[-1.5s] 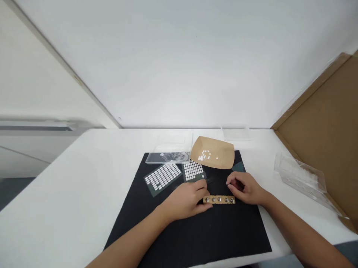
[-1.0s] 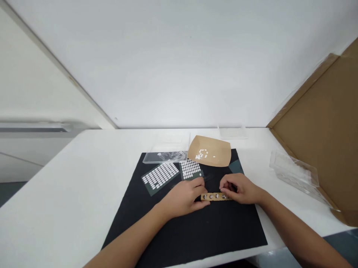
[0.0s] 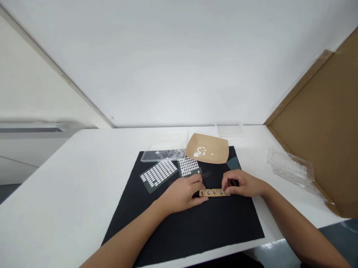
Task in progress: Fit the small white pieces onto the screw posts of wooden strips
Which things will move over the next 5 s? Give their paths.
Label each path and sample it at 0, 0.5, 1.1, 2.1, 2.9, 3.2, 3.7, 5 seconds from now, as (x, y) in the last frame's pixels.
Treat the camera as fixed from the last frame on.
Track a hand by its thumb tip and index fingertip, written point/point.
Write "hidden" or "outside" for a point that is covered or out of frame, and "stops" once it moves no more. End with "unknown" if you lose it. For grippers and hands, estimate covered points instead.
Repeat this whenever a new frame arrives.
right hand: (224, 194)/(224, 191) (224, 192)/(226, 192) (223, 198)/(216, 190) (216, 193)/(211, 188) (217, 194)/(208, 194) (217, 194)/(210, 194) (216, 194)/(209, 194) (210, 192)/(210, 193)

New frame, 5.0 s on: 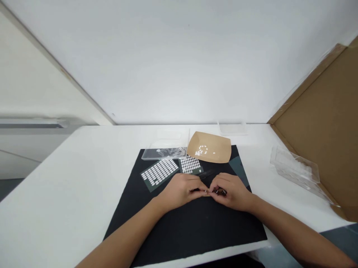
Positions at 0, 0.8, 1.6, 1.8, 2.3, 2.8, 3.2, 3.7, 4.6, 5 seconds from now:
small metal screw post: (228, 192) (228, 192) (228, 192) (228, 192) (229, 184) (233, 165) (221, 165) (224, 172) (208, 186) (210, 192)
left hand: (208, 194)/(208, 192) (208, 195)/(206, 192) (206, 197)/(203, 191) (206, 197)/(203, 191) (206, 196)/(203, 191) (205, 197)/(203, 190) (206, 197)/(203, 191) (206, 208)/(203, 189) (208, 193)/(209, 182) (210, 194)/(210, 192)
right hand: (212, 192)/(211, 193) (211, 195)/(212, 189) (233, 201)/(231, 189) (228, 197)/(228, 191) (230, 186)/(231, 187) (235, 166)/(236, 166) (223, 165)/(223, 167) (225, 172)/(226, 175) (209, 190)/(213, 191) (207, 203)/(212, 194)

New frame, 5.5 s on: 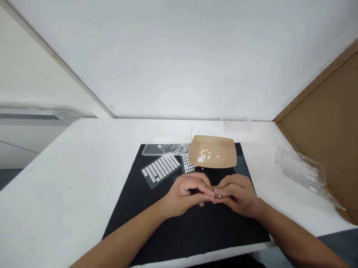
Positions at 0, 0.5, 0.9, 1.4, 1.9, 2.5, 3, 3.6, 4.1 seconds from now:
small metal screw post: (218, 197) (220, 199) (219, 201) (218, 199) (213, 201) (215, 198) (214, 197) (214, 193) (214, 189)
left hand: (213, 200)/(215, 198) (212, 204)/(218, 201) (212, 204)/(215, 203) (214, 200)/(211, 202) (214, 200)/(209, 202) (213, 199)/(215, 199) (215, 201)/(215, 200) (212, 190)/(218, 192) (212, 187)/(212, 188)
right hand: (215, 201)/(217, 197) (215, 204)/(217, 199) (215, 207)/(218, 203) (216, 204)/(218, 199) (218, 204)/(217, 204) (223, 199)/(218, 201) (223, 196)/(214, 195) (219, 193)/(214, 189) (219, 192)/(218, 192)

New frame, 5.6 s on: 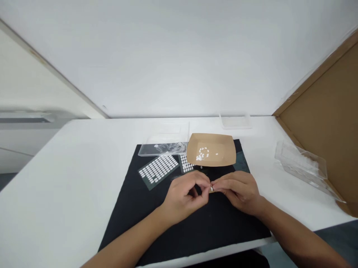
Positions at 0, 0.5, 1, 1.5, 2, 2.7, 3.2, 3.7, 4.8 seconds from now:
small metal screw post: (211, 189) (213, 187) (214, 189) (215, 188) (213, 191) (214, 191) (216, 191) (216, 189) (220, 177)
left hand: (209, 187)/(211, 191) (208, 185)/(206, 189) (212, 191)/(206, 189) (212, 188)/(214, 190) (209, 193)/(210, 194) (210, 190)/(210, 194) (200, 175)/(199, 180) (194, 171)/(196, 181) (193, 160)/(190, 164)
right hand: (218, 187)/(214, 188) (219, 187)/(216, 187) (219, 188)/(216, 188) (220, 186)/(216, 188) (218, 188)/(215, 191) (218, 188)/(216, 191) (219, 187)/(217, 189) (221, 186)/(218, 188) (224, 177)/(222, 178)

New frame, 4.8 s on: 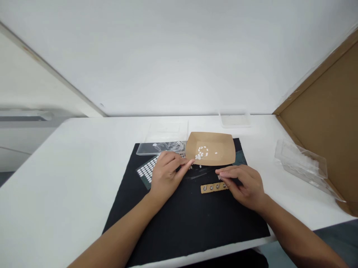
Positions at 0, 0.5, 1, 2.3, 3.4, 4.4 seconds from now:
small metal screw post: (219, 176) (218, 177) (218, 177) (220, 175) (227, 180) (231, 184)
left hand: (191, 159)/(189, 163) (188, 158)/(189, 159) (186, 157)/(190, 156) (198, 173)/(200, 165) (200, 177)/(199, 166) (208, 194)/(209, 183)
right hand: (223, 177)/(221, 177) (222, 178)/(219, 178) (221, 178)/(220, 178) (222, 176)/(221, 175) (228, 179)/(230, 182) (232, 186)/(234, 186)

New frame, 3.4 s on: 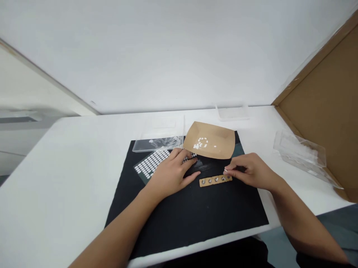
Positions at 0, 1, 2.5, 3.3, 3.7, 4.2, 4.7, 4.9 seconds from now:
left hand: (198, 172)/(197, 161) (206, 187)/(208, 177) (205, 187)/(207, 178) stops
right hand: (226, 172)/(228, 174) (230, 179)/(233, 179) (233, 177)/(229, 181) (233, 177)/(229, 178) (227, 182)/(223, 177) (226, 179)/(227, 181) (225, 179)/(220, 173) (225, 179)/(223, 180)

